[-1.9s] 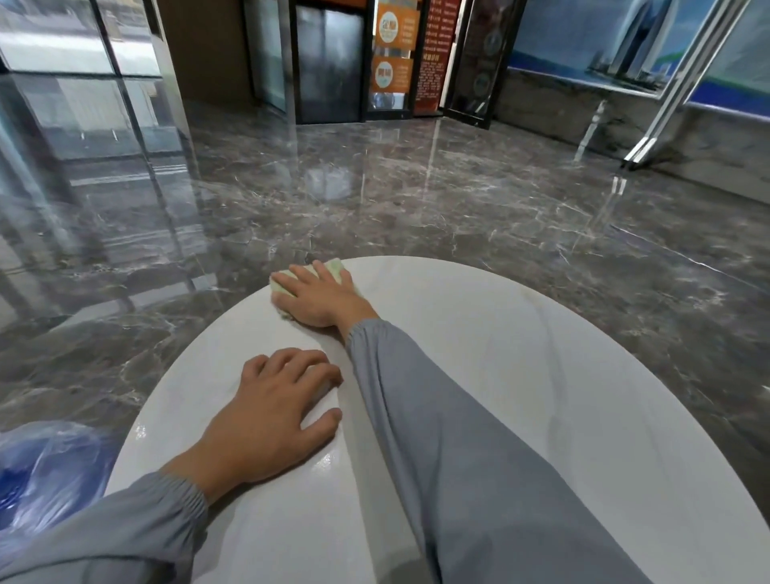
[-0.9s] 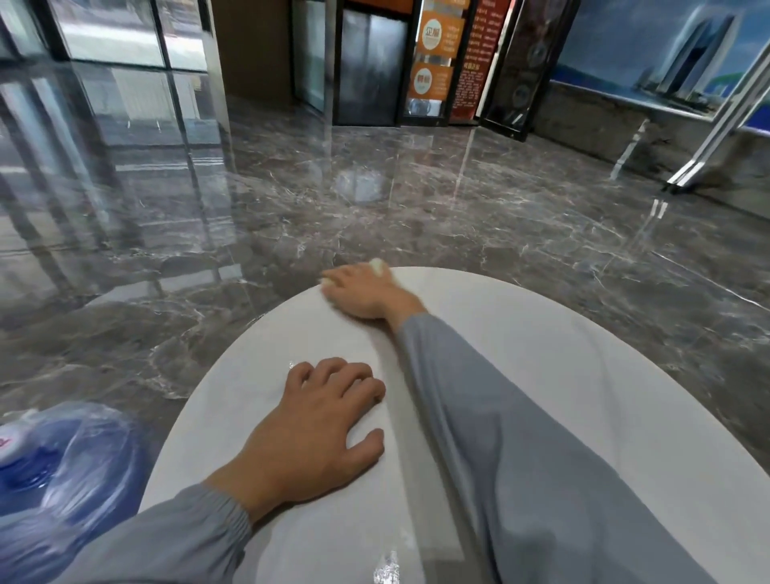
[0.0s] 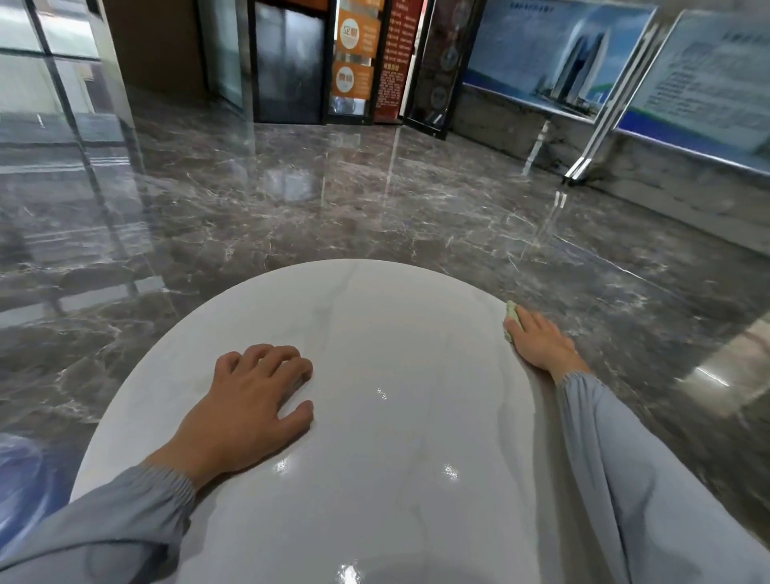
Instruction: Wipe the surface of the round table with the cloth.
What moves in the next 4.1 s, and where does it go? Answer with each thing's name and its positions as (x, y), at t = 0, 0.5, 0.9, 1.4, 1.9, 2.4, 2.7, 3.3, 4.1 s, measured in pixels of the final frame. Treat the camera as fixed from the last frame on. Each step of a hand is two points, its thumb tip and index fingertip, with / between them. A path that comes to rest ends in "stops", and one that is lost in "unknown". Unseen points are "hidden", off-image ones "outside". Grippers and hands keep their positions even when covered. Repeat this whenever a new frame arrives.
light green cloth: (525, 325) (253, 291) (378, 304) (522, 355) (166, 387) (557, 401) (563, 410) (199, 463) (425, 524)
left hand: (309, 401)/(309, 375) (301, 398)/(294, 396) (239, 471)/(250, 461) (208, 524)/(223, 508) (169, 539)/(168, 559) (190, 546)/(196, 550) (200, 539)/(205, 543) (78, 519)/(70, 482) (107, 580)/(137, 528)
right hand: (510, 322)/(518, 310) (226, 303)/(225, 284) (354, 306)/(359, 288) (492, 348)/(500, 330) (108, 417)/(112, 378) (526, 397)/(531, 373) (529, 406)/(533, 378) (153, 494)/(155, 434) (383, 540)/(380, 475)

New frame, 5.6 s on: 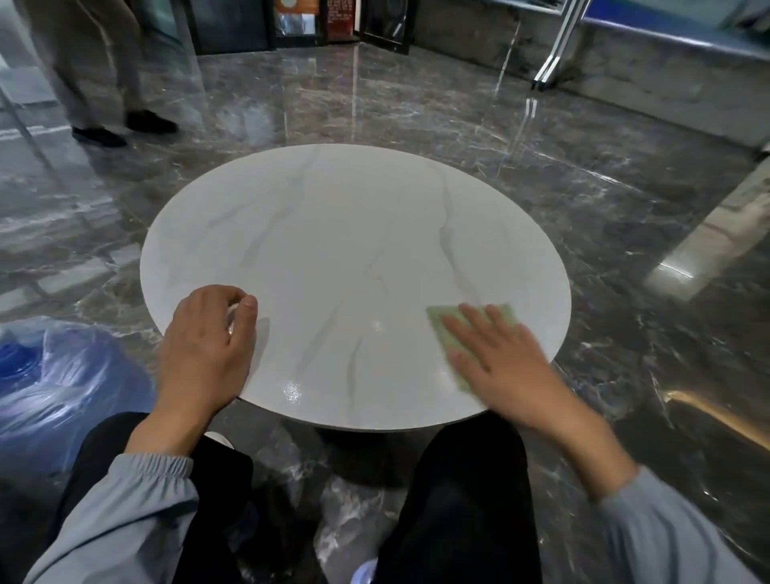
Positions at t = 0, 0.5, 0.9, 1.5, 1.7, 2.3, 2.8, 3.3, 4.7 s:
light green cloth: (479, 341) (405, 390) (461, 337) (308, 380) (379, 299) (259, 357) (178, 243) (296, 390) (352, 278)
left hand: (245, 302)/(243, 306) (248, 303)/(246, 308) (250, 303)/(246, 308) (227, 298)/(231, 299) (221, 298)/(226, 293) (144, 306)/(148, 281) (84, 296)/(99, 269) (123, 296)/(116, 274) (296, 312)/(288, 309)
right hand: (459, 350)/(447, 311) (363, 411)/(350, 358) (441, 343)/(433, 309) (289, 403)/(266, 357) (357, 308)/(348, 276) (242, 385)/(207, 350) (139, 257)/(132, 237) (281, 440)/(244, 396) (321, 287)/(314, 258)

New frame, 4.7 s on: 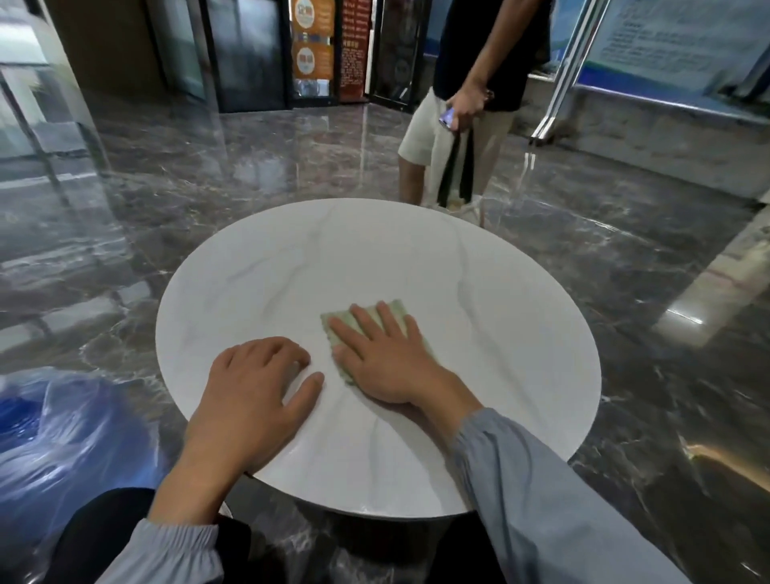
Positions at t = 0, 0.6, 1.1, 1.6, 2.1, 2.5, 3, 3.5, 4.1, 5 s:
light green cloth: (371, 337) (533, 302) (355, 294) (518, 263) (242, 268) (483, 248) (385, 216) (230, 239) (441, 217) (309, 217)
left hand: (314, 376)/(305, 370) (315, 380)/(304, 371) (314, 361)/(304, 348) (311, 347)/(306, 329) (310, 344)/(301, 327) (311, 344)/(303, 326) (312, 346)/(305, 327) (311, 340)/(304, 320) (312, 352)/(306, 327) (309, 352)/(304, 325)
right hand: (339, 346)/(332, 315) (504, 299)/(510, 282) (331, 301)/(327, 278) (495, 258)/(500, 248) (217, 281)/(209, 264) (460, 248)/(464, 237) (364, 221)/(364, 209) (216, 244)/(210, 234) (425, 214)/(432, 209) (296, 219)/(294, 209)

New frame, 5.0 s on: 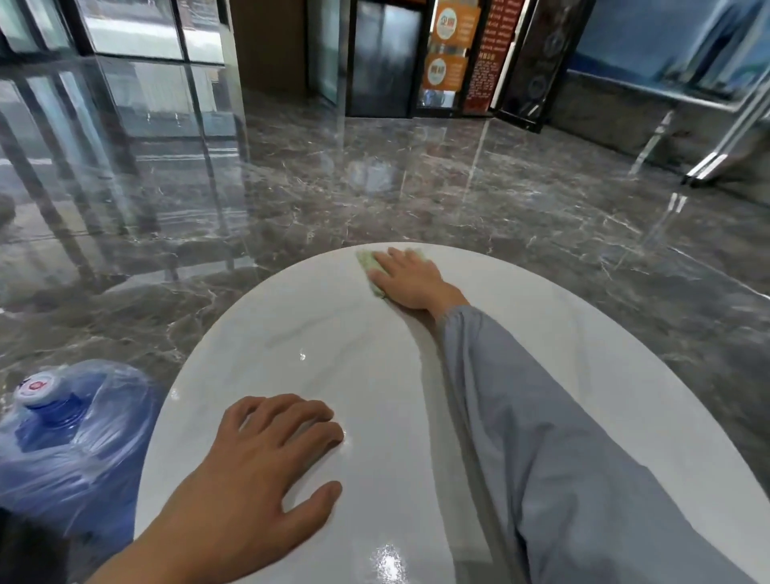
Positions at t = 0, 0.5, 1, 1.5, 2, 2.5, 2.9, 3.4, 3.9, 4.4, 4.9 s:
light green cloth: (391, 269) (635, 354) (720, 501) outside outside (653, 495) (643, 402) (614, 398) outside outside outside
left hand: (334, 494)/(339, 445) (332, 487)/(337, 443) (335, 490)/(336, 445) (337, 498)/(339, 441) (336, 501)/(339, 444) (333, 496)/(337, 446) (331, 497)/(337, 448) (335, 490)/(339, 444) (336, 492)/(339, 445) (335, 489)/(339, 445) (326, 471)/(339, 442)
right hand: (374, 271)/(376, 254) (610, 344)/(621, 332) (681, 483)/(690, 448) outside outside (621, 483)/(626, 442) (613, 393)/(622, 369) (587, 392)/(589, 362) outside outside/(391, 579) outside

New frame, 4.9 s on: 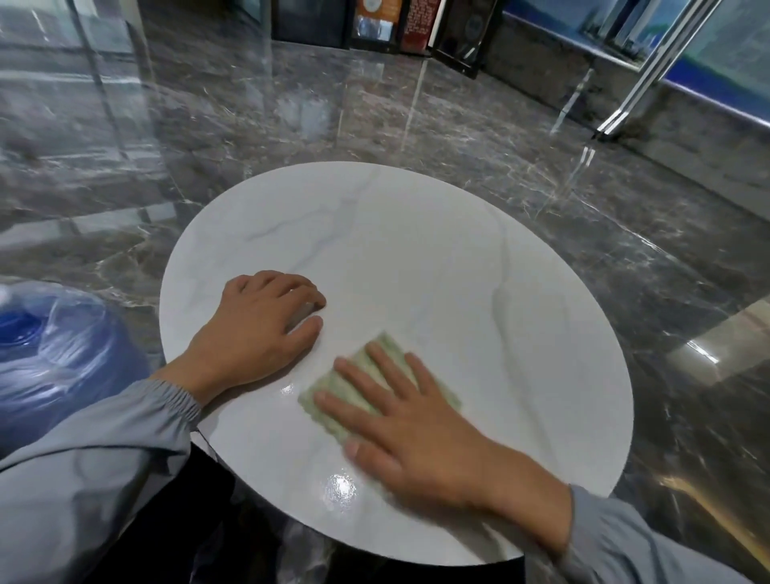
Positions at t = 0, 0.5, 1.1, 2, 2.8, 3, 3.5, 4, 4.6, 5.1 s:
light green cloth: (375, 400) (461, 268) (406, 287) (335, 293) (285, 300) (253, 388) (235, 236) (217, 318) (255, 372) (214, 278)
left hand: (316, 318)/(321, 306) (310, 303)/(315, 295) (271, 264)/(293, 258) (246, 250)/(270, 243) (127, 247)/(155, 234) (110, 243)/(141, 230) (68, 249)/(114, 237) (100, 246)/(144, 230) (90, 248)/(135, 236) (133, 241)/(159, 235)
right hand: (350, 433)/(325, 383) (438, 262)/(440, 240) (390, 289)/(386, 254) (309, 306)/(303, 273) (259, 322)/(241, 285) (231, 438)/(191, 392) (206, 246)/(193, 219) (189, 336)/(161, 299) (228, 422)/(194, 383) (186, 290)/(167, 260)

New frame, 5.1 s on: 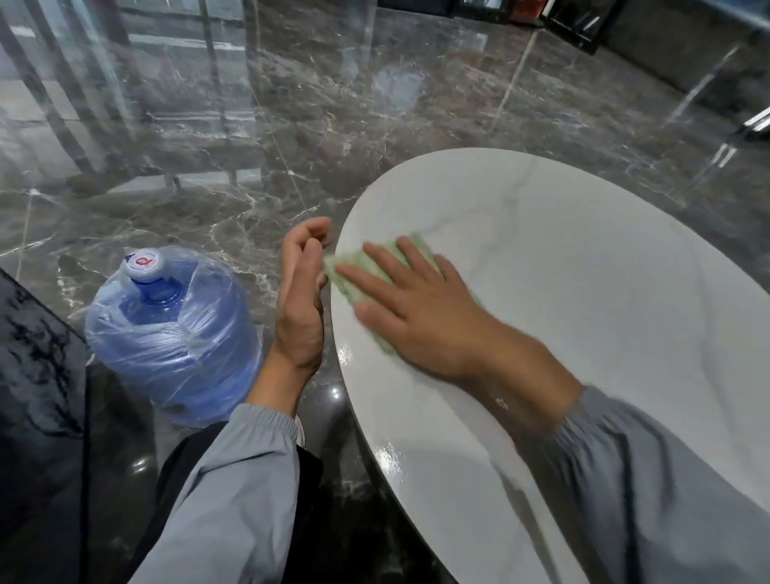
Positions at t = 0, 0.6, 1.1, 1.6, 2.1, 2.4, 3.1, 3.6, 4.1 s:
light green cloth: (389, 285) (416, 196) (490, 172) (441, 156) (604, 190) (703, 249) (438, 176) (737, 276) (449, 235)
left hand: (319, 236)/(330, 227) (331, 240)/(340, 217) (382, 214)/(383, 197) (393, 225)/(394, 209) (399, 238)/(394, 227) (403, 234)/(399, 224) (404, 233)/(399, 221) (407, 230)/(399, 223) (398, 208)/(401, 191)
right hand: (360, 296)/(339, 257) (393, 203)/(383, 174) (472, 169)/(470, 151) (416, 158)/(404, 152) (587, 183)/(590, 181) (695, 237)/(698, 239) (422, 178)/(414, 158) (723, 272)/(731, 261) (411, 244)/(401, 214)

